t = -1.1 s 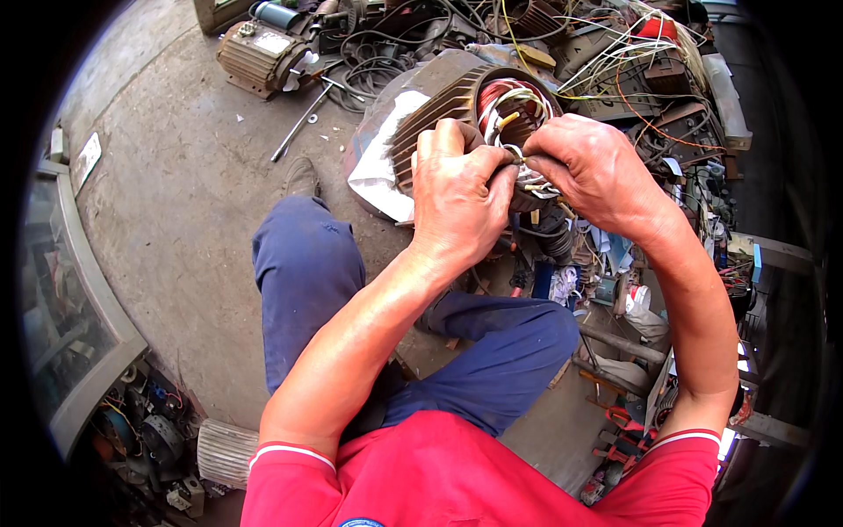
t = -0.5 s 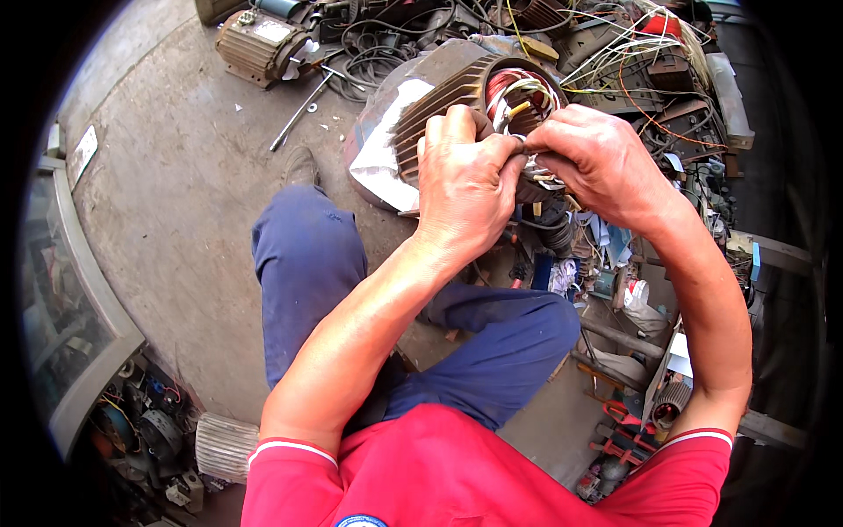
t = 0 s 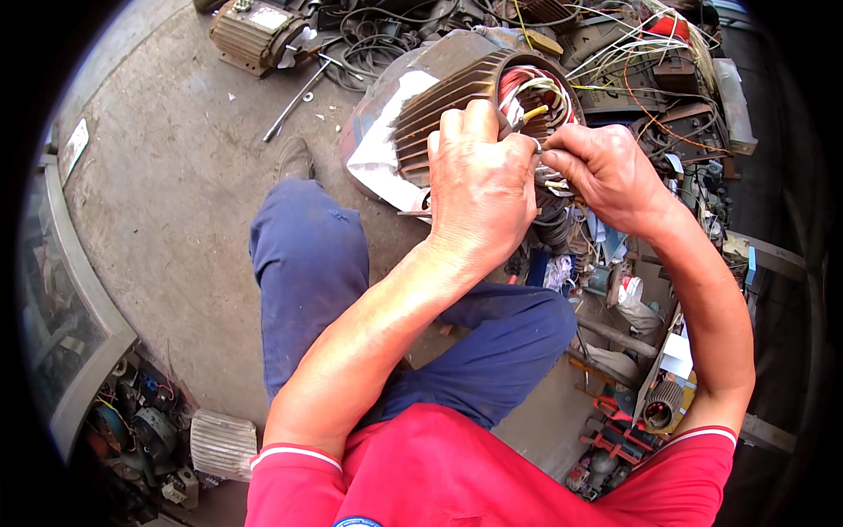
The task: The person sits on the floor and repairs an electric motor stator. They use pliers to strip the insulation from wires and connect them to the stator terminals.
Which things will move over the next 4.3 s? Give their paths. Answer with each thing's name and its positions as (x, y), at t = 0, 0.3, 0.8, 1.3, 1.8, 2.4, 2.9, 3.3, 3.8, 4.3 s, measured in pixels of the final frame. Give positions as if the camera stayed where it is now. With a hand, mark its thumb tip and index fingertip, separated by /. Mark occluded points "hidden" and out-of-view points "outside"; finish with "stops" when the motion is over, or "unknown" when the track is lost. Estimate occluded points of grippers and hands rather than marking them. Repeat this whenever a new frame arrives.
left hand: (526, 160)/(527, 146) (526, 161)/(527, 145) (529, 163)/(522, 155) (528, 160)/(526, 148) (527, 158)/(527, 144) (526, 161)/(521, 149) (521, 160)/(520, 150) (524, 162)/(525, 146) (513, 163)/(517, 149) (518, 155)/(508, 136)
right hand: (546, 158)/(553, 153) (548, 159)/(553, 162) (544, 154)/(556, 148) (554, 159)/(555, 141) (544, 156)/(552, 155) (556, 159)/(549, 133) (546, 156)/(546, 146) (557, 161)/(556, 143) (543, 165)/(552, 160) (572, 290)/(583, 273)

